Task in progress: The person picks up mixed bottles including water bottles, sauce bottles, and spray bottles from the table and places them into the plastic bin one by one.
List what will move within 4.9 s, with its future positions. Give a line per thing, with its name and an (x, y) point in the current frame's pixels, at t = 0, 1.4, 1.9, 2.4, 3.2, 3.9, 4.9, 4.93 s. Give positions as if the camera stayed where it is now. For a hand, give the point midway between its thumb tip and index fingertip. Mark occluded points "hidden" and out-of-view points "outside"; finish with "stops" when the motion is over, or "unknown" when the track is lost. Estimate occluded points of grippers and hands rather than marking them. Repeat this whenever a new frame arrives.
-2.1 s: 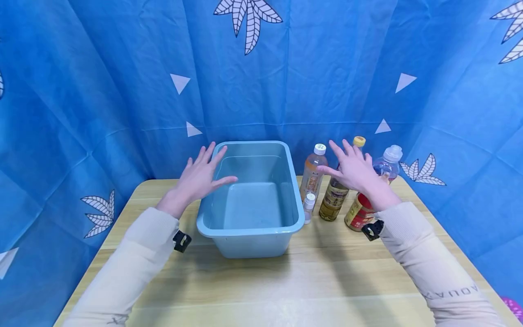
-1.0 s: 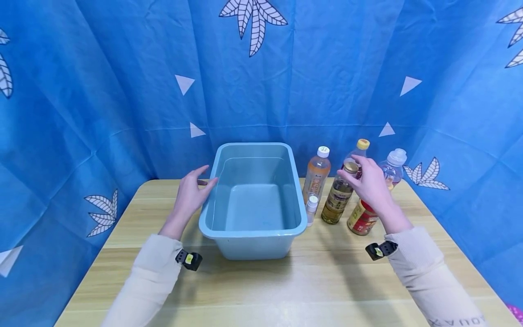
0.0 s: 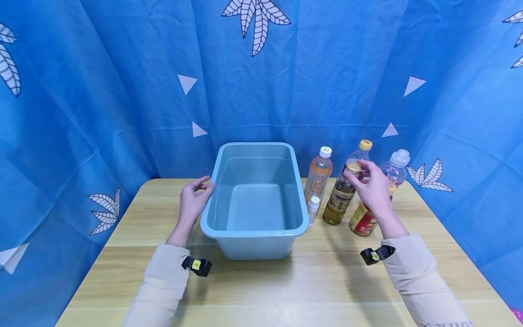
gold-capped bottle of yellow-green liquid: (341, 195) (341, 195) (341, 195) (342, 197) (342, 196) (337, 190) (328, 166) (328, 167)
right hand: (349, 166) (349, 167) (350, 168) (352, 168) (350, 165) (347, 154) (336, 117) (335, 117)

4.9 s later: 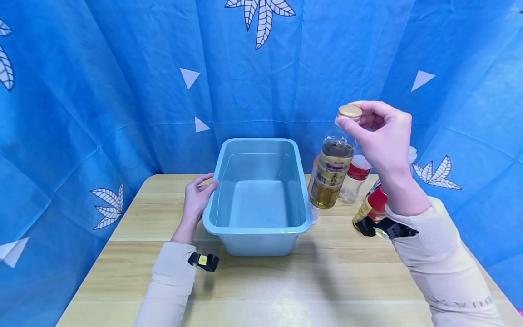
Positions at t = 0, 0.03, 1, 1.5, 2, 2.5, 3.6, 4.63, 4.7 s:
gold-capped bottle of yellow-green liquid: (333, 162) (333, 162) (303, 144) (290, 142) (276, 148) (262, 152) (248, 163) (244, 168) (245, 168)
right hand: (342, 111) (341, 110) (304, 91) (288, 94) (271, 104) (257, 114) (243, 130) (239, 137) (239, 137)

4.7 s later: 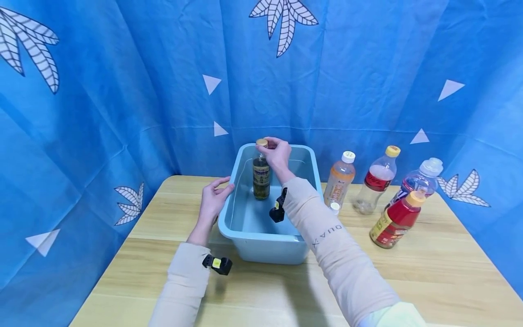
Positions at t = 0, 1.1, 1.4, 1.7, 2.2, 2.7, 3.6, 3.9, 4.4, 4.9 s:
right hand: (257, 142) (257, 144) (258, 142) (259, 138) (257, 126) (258, 119) (294, 136) (304, 146) (317, 162) (327, 177)

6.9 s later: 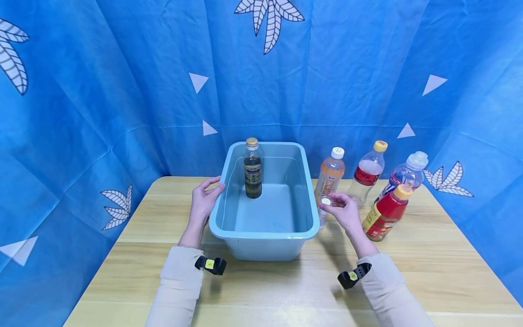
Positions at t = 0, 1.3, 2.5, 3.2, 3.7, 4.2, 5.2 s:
small clear bottle with white cap: (324, 213) (324, 212) (332, 204) (332, 192) (319, 182) (304, 173) (272, 166)
right hand: (322, 201) (324, 199) (333, 188) (333, 174) (319, 162) (302, 153) (267, 147)

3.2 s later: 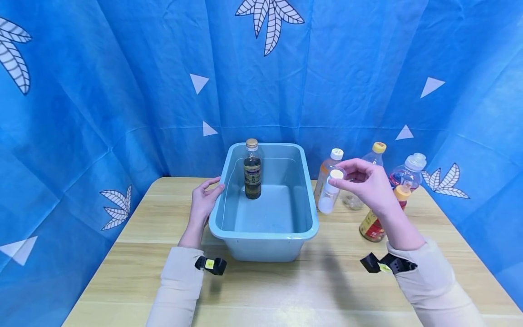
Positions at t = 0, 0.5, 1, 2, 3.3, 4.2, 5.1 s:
small clear bottle with white cap: (331, 192) (319, 182) (304, 174) (272, 167) (256, 183) (252, 190) (251, 197)
right hand: (332, 174) (319, 162) (302, 153) (267, 148) (251, 168) (245, 177) (244, 183)

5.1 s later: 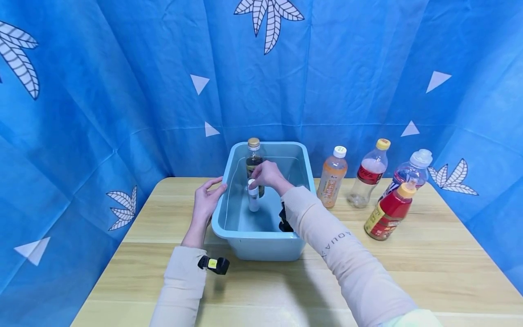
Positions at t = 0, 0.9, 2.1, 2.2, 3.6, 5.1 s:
right hand: (246, 182) (245, 187) (244, 187) (244, 186) (238, 157) (296, 168)

